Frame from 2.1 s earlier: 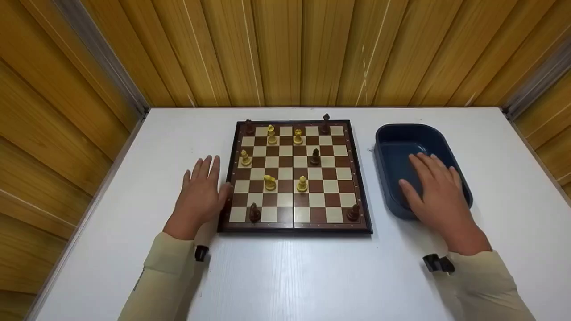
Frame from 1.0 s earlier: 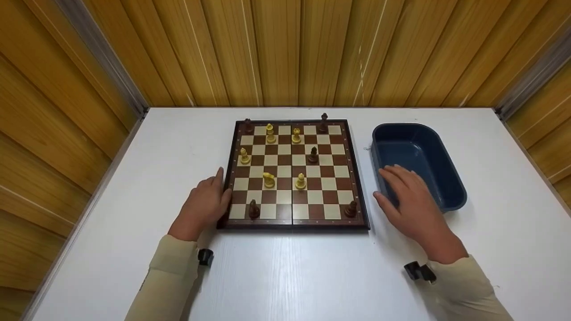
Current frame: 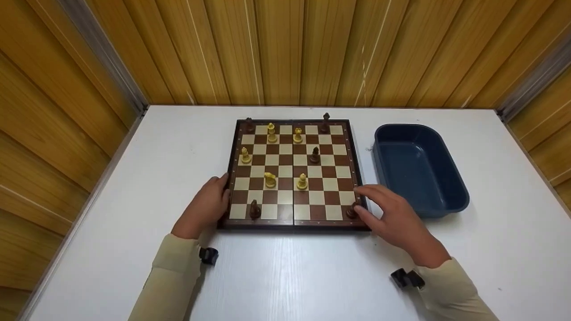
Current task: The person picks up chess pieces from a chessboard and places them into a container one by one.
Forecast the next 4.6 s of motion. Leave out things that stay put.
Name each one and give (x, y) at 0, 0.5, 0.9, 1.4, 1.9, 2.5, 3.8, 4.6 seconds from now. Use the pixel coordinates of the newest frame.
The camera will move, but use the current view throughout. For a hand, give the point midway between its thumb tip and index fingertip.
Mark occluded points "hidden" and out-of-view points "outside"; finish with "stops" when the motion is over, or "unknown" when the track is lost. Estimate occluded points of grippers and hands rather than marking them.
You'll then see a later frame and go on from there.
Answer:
dark brown chess pawn: (352, 210) (352, 210) (351, 210) (351, 210) (360, 205) (396, 179) (403, 187) (408, 187)
right hand: (360, 203) (356, 207) (356, 210) (356, 209) (367, 198) (403, 177) (414, 176) (407, 175)

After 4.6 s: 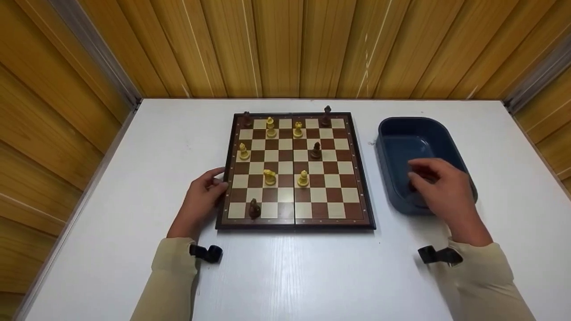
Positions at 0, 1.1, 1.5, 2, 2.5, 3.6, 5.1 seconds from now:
yellow chess bishop: (303, 179) (303, 179) (303, 179) (303, 179) (303, 179) (303, 179) (316, 168)
right hand: (413, 171) (365, 171) (347, 175) (332, 178) (320, 179) (305, 177) (321, 166)

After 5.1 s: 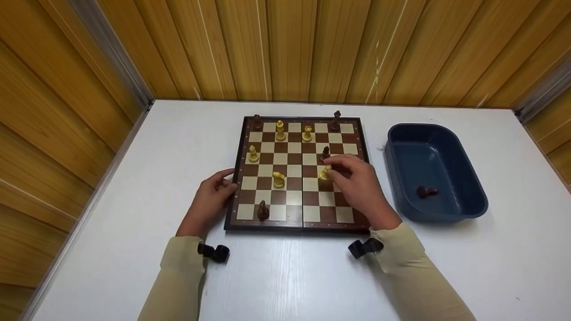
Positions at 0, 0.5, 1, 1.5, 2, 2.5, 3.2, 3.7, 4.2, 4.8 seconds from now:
yellow chess bishop: (325, 172) (339, 167) (352, 161) (370, 156) (383, 152) (397, 149) (407, 152) (408, 156) (407, 163) (421, 161)
right hand: (330, 170) (345, 164) (359, 158) (378, 151) (393, 147) (406, 145) (416, 147) (416, 152) (419, 153) (414, 154)

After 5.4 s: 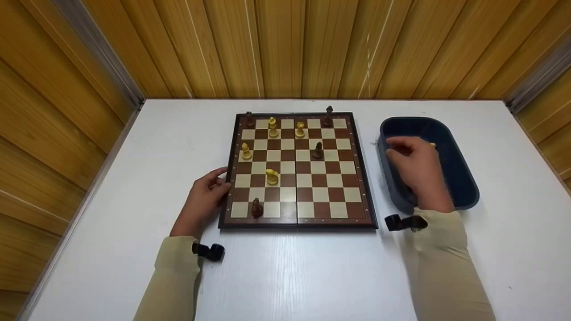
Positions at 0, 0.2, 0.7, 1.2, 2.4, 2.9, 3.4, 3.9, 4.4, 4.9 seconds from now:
dark brown chess bishop: (319, 151) (319, 151) (319, 151) (319, 151) (317, 152) (317, 152) (321, 149) (334, 146) (348, 142) (364, 138)
right hand: (393, 148) (388, 148) (372, 149) (357, 145) (322, 146) (323, 146) (327, 142) (340, 140) (355, 136) (370, 131)

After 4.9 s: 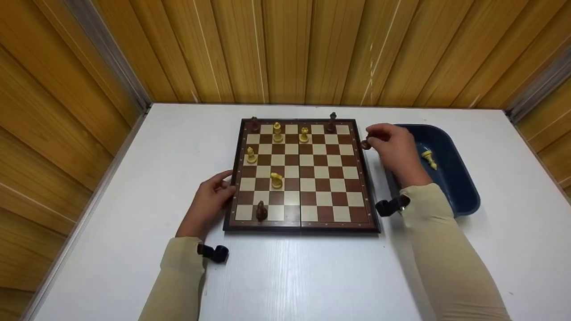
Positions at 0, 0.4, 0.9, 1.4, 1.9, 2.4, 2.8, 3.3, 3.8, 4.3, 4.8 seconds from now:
dark brown chess bishop: (367, 144) (378, 142) (388, 142) (395, 143) hidden hidden hidden (428, 167) stops
right hand: (373, 137) (384, 137) (397, 137) (405, 139) (405, 138) (398, 137) (389, 135) (374, 131) (363, 130) (353, 131) (340, 132)

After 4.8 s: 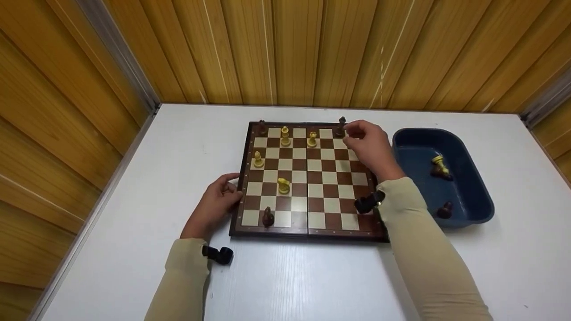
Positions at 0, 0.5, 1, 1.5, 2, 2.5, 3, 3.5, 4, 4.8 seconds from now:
yellow chess rook: (312, 139) (312, 139) (312, 139) (312, 139) (312, 140) (312, 140) (313, 139) (321, 138) (333, 140) (353, 144)
right hand: (349, 136) (336, 139) (327, 138) (320, 138) (315, 137) (316, 137) (319, 133) (326, 133) (337, 137) (358, 140)

